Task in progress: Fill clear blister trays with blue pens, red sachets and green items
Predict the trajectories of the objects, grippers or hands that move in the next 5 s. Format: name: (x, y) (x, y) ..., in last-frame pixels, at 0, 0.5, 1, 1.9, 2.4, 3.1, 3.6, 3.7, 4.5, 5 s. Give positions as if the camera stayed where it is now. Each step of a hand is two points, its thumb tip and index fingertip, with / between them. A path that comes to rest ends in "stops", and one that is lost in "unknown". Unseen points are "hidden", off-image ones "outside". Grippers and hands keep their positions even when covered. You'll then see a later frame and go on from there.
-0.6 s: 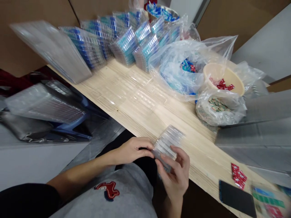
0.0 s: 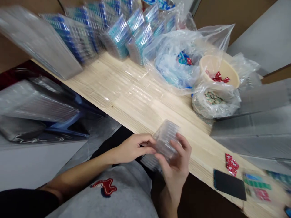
stack of clear blister trays: (161, 144) (157, 142) (157, 138) (175, 144) (184, 147) (179, 145) (188, 135) (188, 135) (180, 146) (168, 140)
clear blister tray: hidden hidden hidden (135, 127) (146, 133) (136, 130) (160, 131) (160, 132) (138, 111) (138, 111)
left hand: (157, 152)/(155, 152) (151, 148)/(147, 147) (152, 146)/(148, 145) (138, 136)/(135, 137) (122, 132)/(127, 136) (125, 132)/(129, 134) (147, 152)/(149, 151) (148, 154)/(150, 154) (144, 134)/(151, 131) (163, 137)/(156, 127)
right hand: (160, 151)/(169, 143) (158, 147)/(167, 139) (157, 148)/(158, 151) unknown

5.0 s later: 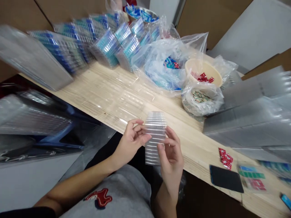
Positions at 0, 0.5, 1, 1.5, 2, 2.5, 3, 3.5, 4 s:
stack of clear blister trays: (155, 137) (162, 130) (158, 131) (156, 137) (147, 141) (151, 145) (154, 144) (154, 145) (150, 140)
clear blister tray: hidden hidden hidden hidden (197, 124) (153, 122) stops
left hand: (152, 136)/(146, 127) (154, 146)/(151, 144) (149, 143)/(147, 142) (149, 147)/(147, 147) (134, 152)/(134, 151) (140, 158)/(139, 156) (145, 158)/(143, 156) (148, 159)/(144, 157) (141, 153)/(138, 152)
right hand: (160, 145)/(160, 142) (159, 148)/(162, 147) (158, 146)/(160, 144) (163, 149)/(160, 152) (206, 142)/(204, 144) (173, 145)/(169, 147) (162, 157)/(159, 160) (165, 156)/(162, 162) (155, 160)/(155, 157)

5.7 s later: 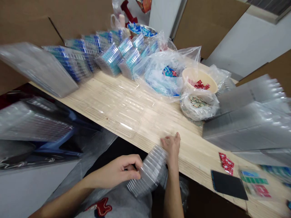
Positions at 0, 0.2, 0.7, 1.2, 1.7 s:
stack of clear blister trays: (148, 171) (151, 175) (147, 154) (148, 151) (121, 144)
clear blister tray: (167, 126) (166, 120) (161, 112) stops
left hand: (141, 177)/(140, 176) (143, 180)/(142, 179) (139, 159)/(139, 157) (140, 156)/(139, 155) (104, 136)/(105, 134)
right hand: (163, 140)/(164, 139) (159, 133)/(163, 132) (168, 154)/(165, 154) (158, 164)/(152, 165) (201, 166)/(196, 168)

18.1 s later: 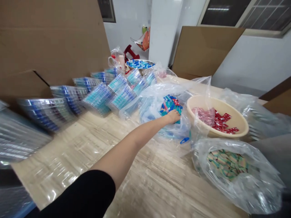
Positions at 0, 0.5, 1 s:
bunch of blue pens: (172, 107) (173, 97) outside
left hand: (180, 120)/(179, 119) (167, 108)/(169, 104) outside

